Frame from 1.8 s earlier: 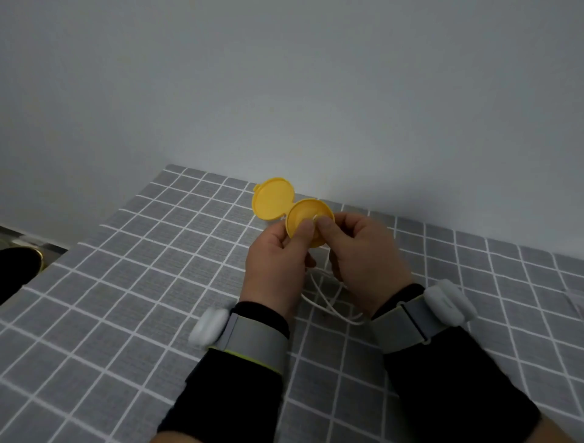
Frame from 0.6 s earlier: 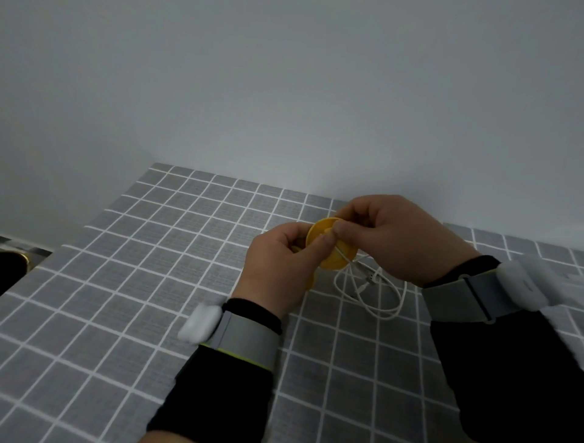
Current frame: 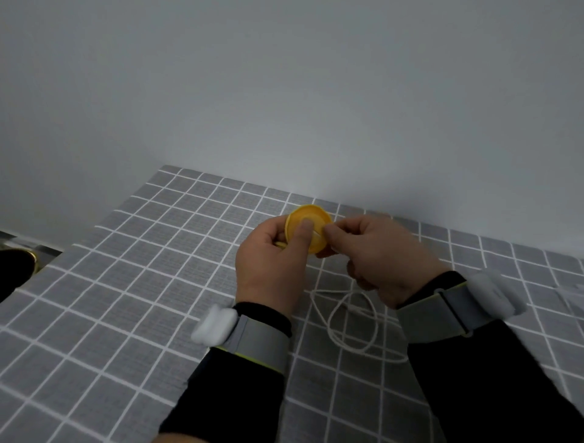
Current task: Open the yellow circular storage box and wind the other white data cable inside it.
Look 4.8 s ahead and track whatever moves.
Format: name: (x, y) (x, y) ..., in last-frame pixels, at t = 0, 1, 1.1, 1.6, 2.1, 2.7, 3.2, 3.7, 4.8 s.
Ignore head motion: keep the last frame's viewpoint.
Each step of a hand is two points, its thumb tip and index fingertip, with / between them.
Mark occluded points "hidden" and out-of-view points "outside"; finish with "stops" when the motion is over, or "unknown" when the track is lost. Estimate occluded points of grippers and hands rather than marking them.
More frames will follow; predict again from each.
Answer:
yellow round hinged storage box: (308, 229) (321, 246) (316, 243) (312, 242) (341, 252) (303, 222) (299, 217) (314, 224) (306, 222)
white USB data cable: (347, 306) (366, 310) (354, 310) (337, 309) (366, 280) (328, 266) (318, 264) (342, 269) (345, 258)
left hand: (306, 218)/(305, 224) (319, 227)/(316, 218) (313, 222)/(308, 215) (312, 221)/(308, 216) (338, 240)/(333, 228) (291, 216)/(284, 209) (285, 215)/(279, 209) (286, 214)/(300, 226) (303, 219)/(306, 228)
right hand: (326, 222)/(322, 242) (329, 219)/(335, 212) (323, 218)/(330, 223) (318, 220)/(322, 243) (339, 226)/(351, 235) (315, 218)/(356, 204) (304, 222)/(301, 232) (323, 225)/(324, 234) (332, 216)/(325, 213)

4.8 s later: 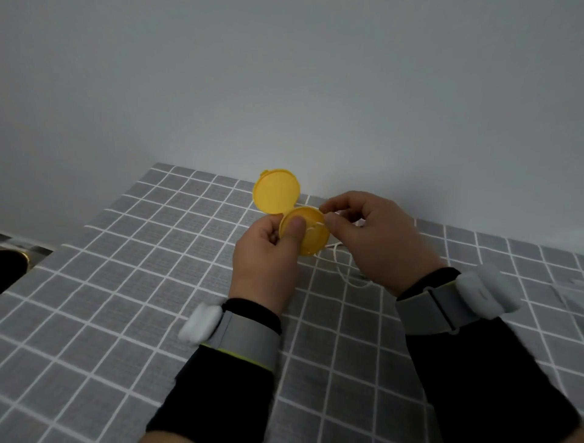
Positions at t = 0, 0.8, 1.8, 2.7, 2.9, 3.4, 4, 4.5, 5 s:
yellow round hinged storage box: (299, 219) (293, 215) (317, 223) (328, 237) (320, 231) (322, 226) (301, 231) (294, 228) (304, 241)
white USB data cable: (339, 256) (331, 259) (335, 259) (354, 264) (353, 260) (349, 254) (326, 243) (320, 213) (323, 212)
left hand: (297, 217)/(300, 226) (296, 216)/(305, 218) (300, 213)/(245, 193) (330, 231)/(324, 234) (319, 226)/(314, 233) (320, 223)/(310, 208) (298, 212)/(294, 213) (289, 209)/(289, 217) (306, 221)/(302, 219)
right hand: (325, 213)/(318, 211) (303, 235)/(300, 204) (331, 215)/(331, 210) (341, 219)/(331, 215) (337, 218)/(333, 215) (334, 214)/(331, 210) (314, 205)/(323, 206) (306, 211)/(302, 222) (311, 217)/(316, 234)

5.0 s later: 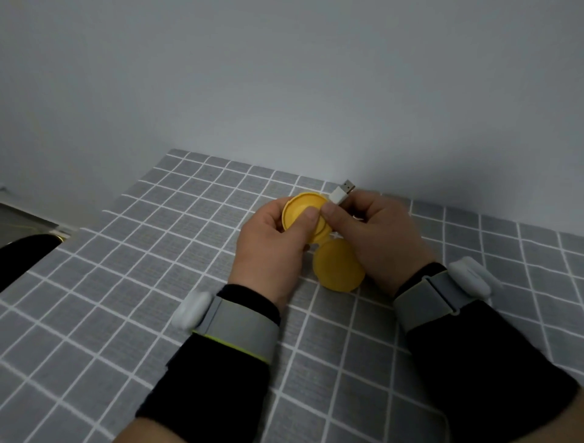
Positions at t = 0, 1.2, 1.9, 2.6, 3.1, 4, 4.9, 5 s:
yellow round hinged storage box: (315, 228) (313, 226) (315, 233) (292, 220) (294, 217) (323, 201) hidden hidden
white USB data cable: (336, 197) (325, 196) (321, 205) (287, 190) (294, 194) (300, 180) hidden hidden
left hand: (316, 206)/(313, 205) (326, 204)/(316, 184) (320, 209)/(316, 208) (288, 193)/(284, 195) (292, 196)/(285, 194) (313, 184)/(307, 188) unknown
right hand: (322, 202)/(329, 221) (323, 210)/(324, 224) (331, 216)/(329, 227) (310, 202)/(314, 239) (321, 204)/(338, 205) (329, 216)/(331, 240) unknown

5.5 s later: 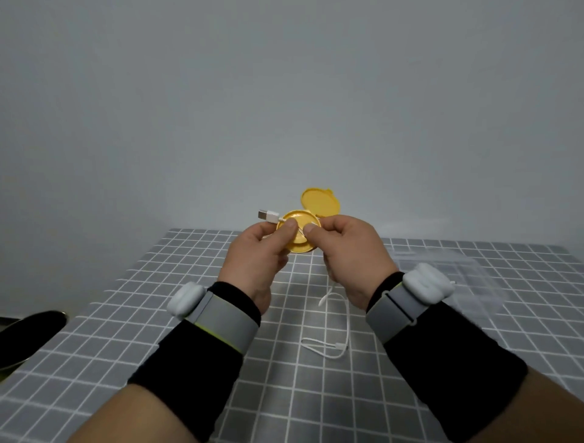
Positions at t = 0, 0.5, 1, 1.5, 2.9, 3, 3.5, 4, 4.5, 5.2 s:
yellow round hinged storage box: (303, 226) (295, 235) (291, 224) (293, 225) (297, 233) (296, 236) (300, 249) (297, 238) (303, 258) (301, 255)
white USB data cable: (339, 306) (350, 302) (335, 255) (345, 298) (345, 311) (352, 301) (356, 300) (356, 316) (368, 316) (365, 308)
left hand: (294, 222)/(293, 230) (299, 239)/(303, 246) (292, 227)/(303, 231) (295, 227)/(306, 233) (282, 223)/(239, 217) (292, 225)/(267, 193) (302, 244)/(297, 241) (296, 230)/(294, 229) (305, 248)/(301, 246) (303, 240)/(301, 233)
right hand: (306, 224)/(306, 232) (301, 233)/(302, 238) (303, 248)/(305, 213) (298, 244)/(297, 217) (306, 227)/(308, 232) (303, 230)/(307, 234) (313, 230)/(308, 228) (318, 228)/(313, 230) (315, 237)/(316, 245) (313, 231)/(329, 217)

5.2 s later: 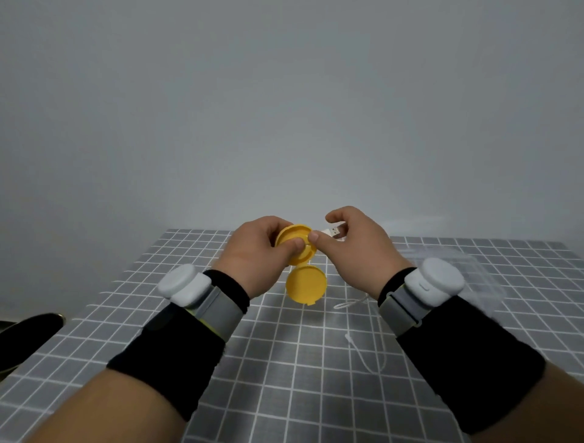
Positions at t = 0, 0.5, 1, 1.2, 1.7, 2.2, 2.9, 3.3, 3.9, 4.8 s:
yellow round hinged storage box: (298, 254) (289, 238) (292, 243) (294, 252) (293, 245) (293, 231) (297, 225) (291, 231) (287, 226) (297, 224)
white USB data cable: (363, 306) (346, 300) (325, 306) (332, 312) (346, 301) (323, 325) (323, 299) (345, 302) (338, 314) (334, 296)
left hand: (300, 238)/(298, 231) (284, 226)/(282, 221) (283, 230)/(283, 230) (285, 242)/(286, 222) (290, 238)/(287, 242) (284, 226)/(285, 233) (281, 221)/(283, 224) (295, 241)/(295, 242) (292, 231)/(296, 233) (306, 224)/(304, 251)
right hand: (310, 229)/(326, 214) (310, 232)/(307, 225) (311, 235)/(308, 247) (311, 240)/(309, 253) (307, 232)/(316, 214) (299, 236)/(301, 246) (304, 223)/(307, 229) (305, 228)/(306, 231) (311, 228)/(306, 229) (313, 217)/(315, 216)

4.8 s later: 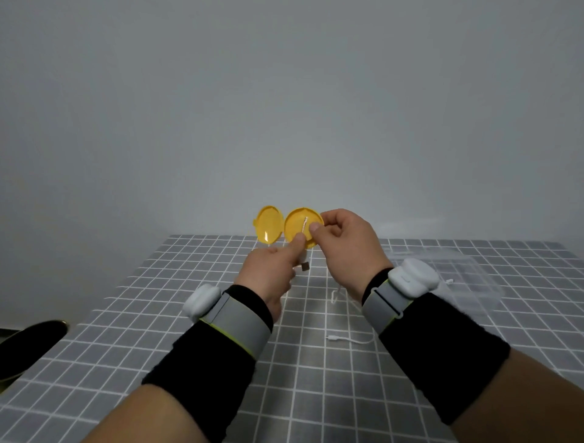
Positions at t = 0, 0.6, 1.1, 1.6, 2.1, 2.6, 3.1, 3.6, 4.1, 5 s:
yellow round hinged storage box: (297, 227) (300, 235) (292, 238) (290, 239) (291, 237) (292, 254) (291, 243) (296, 251) (297, 265) (290, 233)
white USB data cable: (334, 296) (339, 291) (318, 251) (322, 239) (323, 307) (345, 283) (328, 301) (330, 301) (340, 300) (313, 314)
left hand: (306, 227)/(304, 253) (299, 226)/(295, 234) (291, 230)/(290, 238) (293, 230)/(288, 235) (292, 229)/(288, 234) (299, 240)/(295, 234) (288, 230)/(286, 224) (290, 240)/(290, 239) (295, 251)/(291, 249) (283, 225)/(279, 221)
right hand: (312, 220)/(314, 219) (312, 220)/(309, 207) (292, 246)/(297, 221) (299, 239)/(300, 213) (306, 229)/(302, 231) (303, 233)/(305, 235) (307, 220)/(314, 219) (305, 233)/(307, 246) (297, 241)/(300, 248) (300, 222)/(301, 248)

